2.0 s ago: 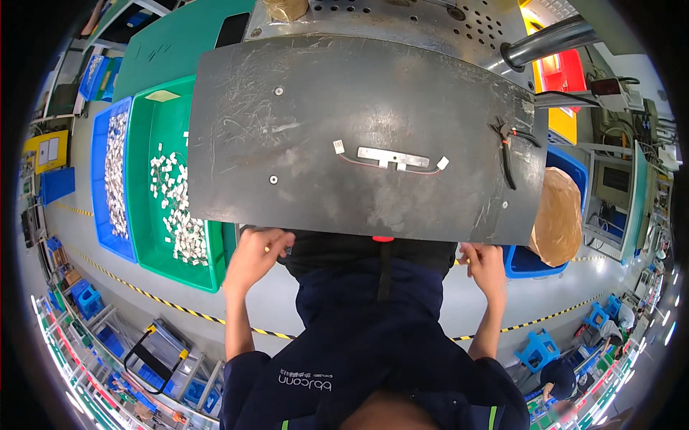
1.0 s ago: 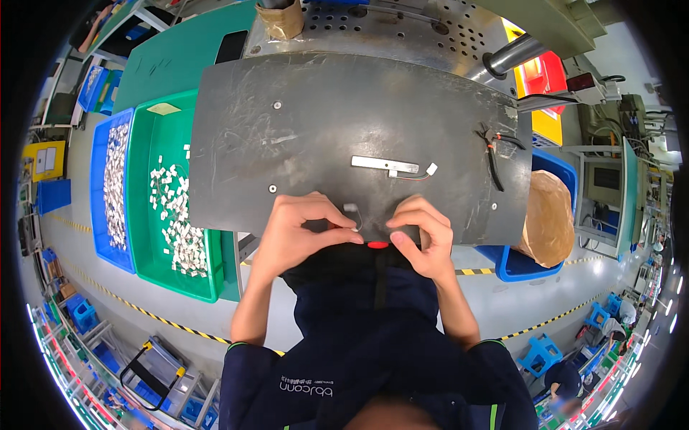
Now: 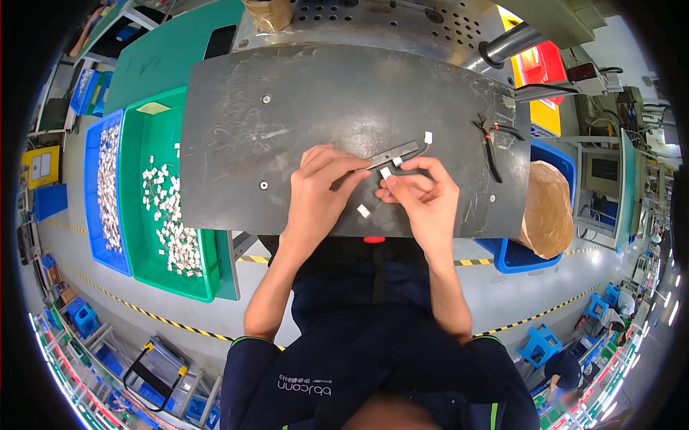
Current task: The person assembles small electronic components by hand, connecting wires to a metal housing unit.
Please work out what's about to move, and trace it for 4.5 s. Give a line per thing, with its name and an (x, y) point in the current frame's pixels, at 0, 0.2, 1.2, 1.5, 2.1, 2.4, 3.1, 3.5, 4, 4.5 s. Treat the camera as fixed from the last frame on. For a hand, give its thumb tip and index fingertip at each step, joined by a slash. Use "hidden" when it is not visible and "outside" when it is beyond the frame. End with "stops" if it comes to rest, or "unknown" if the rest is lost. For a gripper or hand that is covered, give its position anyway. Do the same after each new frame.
metal holder bar: (390, 155) (389, 155) (385, 152) (391, 147) (384, 152) (382, 161) (384, 78) (388, 75) (395, 82) (392, 82)
short wire with white connectors: (377, 196) (375, 194) (380, 185) (381, 183) (377, 187) (378, 174) (370, 106) (369, 103) (375, 102) (381, 95)
short wire with white connectors: (417, 154) (417, 152) (439, 157) (442, 151) (422, 162) (403, 164) hidden hidden (415, 99) (411, 97)
left hand: (365, 173)/(362, 161) (366, 172)/(360, 163) (370, 168)/(360, 165) (369, 167)/(362, 160) (367, 171)/(359, 160) (377, 170)/(375, 157) (382, 85)/(385, 73) (378, 79)/(380, 74) (381, 98)/(368, 87) (376, 98)/(372, 91)
right hand: (391, 178)/(398, 169) (390, 170)/(401, 166) (443, 178)/(439, 170) (421, 156)/(418, 152) (403, 165)/(415, 133) (403, 167)/(399, 155) (398, 88)/(401, 76) (397, 90)/(398, 76) (406, 102)/(413, 91) (401, 99)/(403, 93)

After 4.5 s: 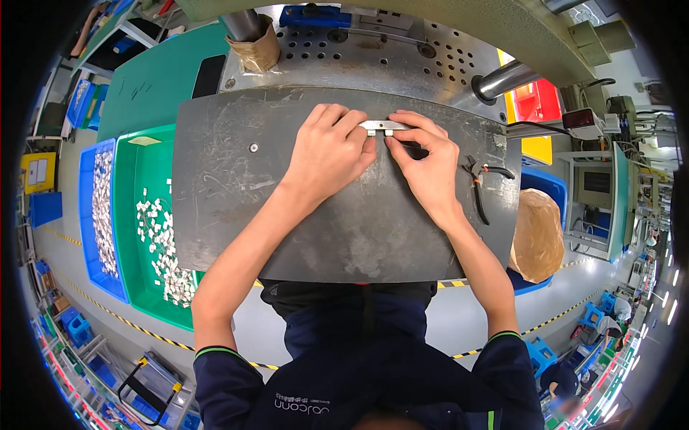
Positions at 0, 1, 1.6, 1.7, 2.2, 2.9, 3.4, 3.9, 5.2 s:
short wire with white connectors: (370, 134) (362, 135) (343, 135) (345, 136) (363, 135) stops
short wire with white connectors: (401, 140) (390, 135) (405, 137) (403, 137) (387, 135) stops
left hand: (365, 141)/(360, 134) (355, 140)/(353, 134) (329, 136)/(320, 132) (332, 138)/(329, 131) (357, 139)/(358, 132) stops
right hand: (390, 141)/(392, 135) (395, 141)/(399, 138) (418, 143)/(422, 136) (415, 141)/(418, 133) (391, 140)/(393, 135) stops

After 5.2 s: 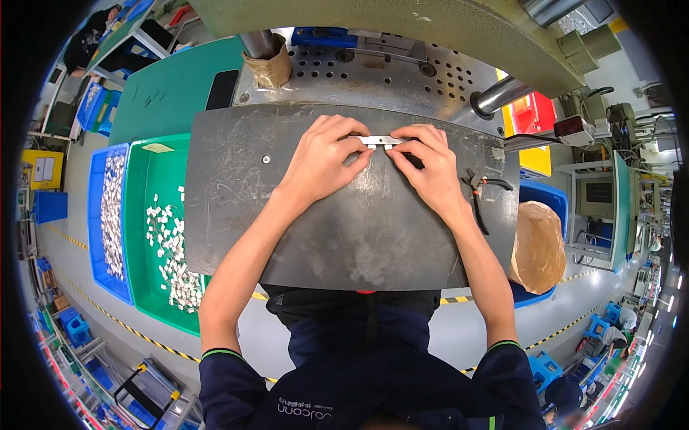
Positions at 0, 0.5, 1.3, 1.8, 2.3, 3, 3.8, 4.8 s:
metal holder bar: (380, 140) (381, 137) (383, 133) (381, 132) (381, 132) (381, 132) (381, 132) (382, 167)
short wire with white connectors: (368, 148) (370, 143) (364, 141) (352, 142) (352, 142) (352, 142) (352, 142) (353, 177)
short wire with white connectors: (392, 148) (392, 144) (408, 145) (408, 145) (408, 145) (408, 145) (408, 145) (408, 177)
steel mold base: hidden hidden hidden (379, 194) (373, 199) (381, 177) stops
steel mold top block: hidden hidden hidden (396, 199) (408, 201) (469, 142) stops
metal holder bar with two wires attached: hidden hidden hidden hidden hidden (380, 166) (376, 223) (378, 225)
left hand: (364, 153)/(364, 148) (368, 148)/(365, 143) (366, 137)/(364, 124) (350, 223)/(358, 191) (354, 225)/(365, 188) (352, 174)/(362, 158) (349, 229)/(350, 222) (361, 182)/(370, 165)

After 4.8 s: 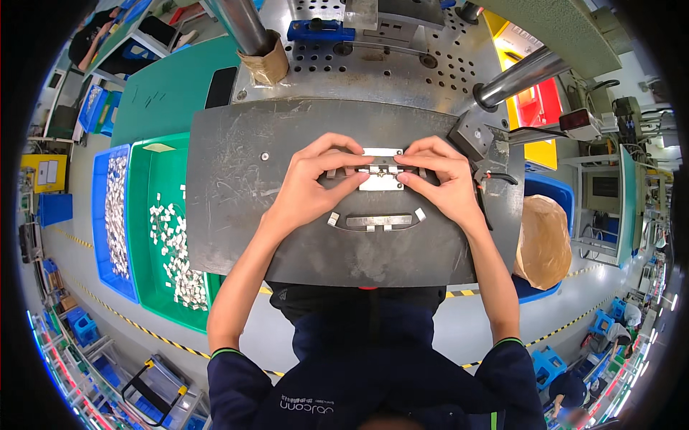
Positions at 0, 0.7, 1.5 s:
right hand: (403, 178)/(395, 159) (404, 175)/(393, 151) (385, 165)/(383, 159)

